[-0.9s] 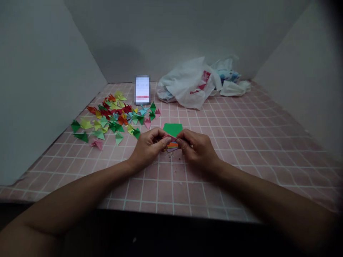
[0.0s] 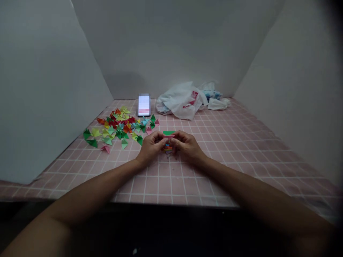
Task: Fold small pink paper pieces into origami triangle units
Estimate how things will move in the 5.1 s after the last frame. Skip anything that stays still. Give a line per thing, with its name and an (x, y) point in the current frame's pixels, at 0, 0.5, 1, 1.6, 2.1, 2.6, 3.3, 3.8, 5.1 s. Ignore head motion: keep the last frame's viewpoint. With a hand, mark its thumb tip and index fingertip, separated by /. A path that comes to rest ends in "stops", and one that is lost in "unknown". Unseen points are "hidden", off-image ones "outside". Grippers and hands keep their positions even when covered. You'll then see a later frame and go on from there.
left hand: (169, 139)/(165, 141) (170, 139)/(167, 141) (173, 140)/(167, 144) (172, 143)/(169, 147) (173, 144)/(169, 148) (173, 143)/(167, 148) (169, 141)/(167, 143) (165, 140)/(168, 143) (171, 141)/(169, 147)
right hand: (169, 139)/(170, 140) (171, 138)/(171, 142) (171, 137)/(174, 143) (169, 140)/(173, 147) (169, 140)/(175, 149) (172, 138)/(176, 149) (173, 139)/(172, 142) (173, 135)/(174, 143) (171, 141)/(175, 146)

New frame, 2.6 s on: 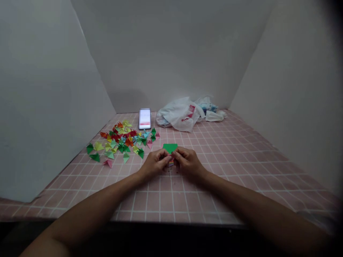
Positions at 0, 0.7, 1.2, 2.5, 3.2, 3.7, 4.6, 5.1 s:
left hand: (174, 157)/(168, 162) (169, 155)/(167, 157) (166, 154)/(168, 157) (171, 155)/(170, 161) (172, 156)/(170, 161) (171, 155)/(169, 158) (172, 154)/(167, 152) (171, 156)/(167, 155)
right hand: (172, 152)/(177, 163) (173, 153)/(173, 156) (173, 150)/(174, 157) (171, 155)/(175, 160) (171, 156)/(174, 163) (171, 154)/(173, 160) stops

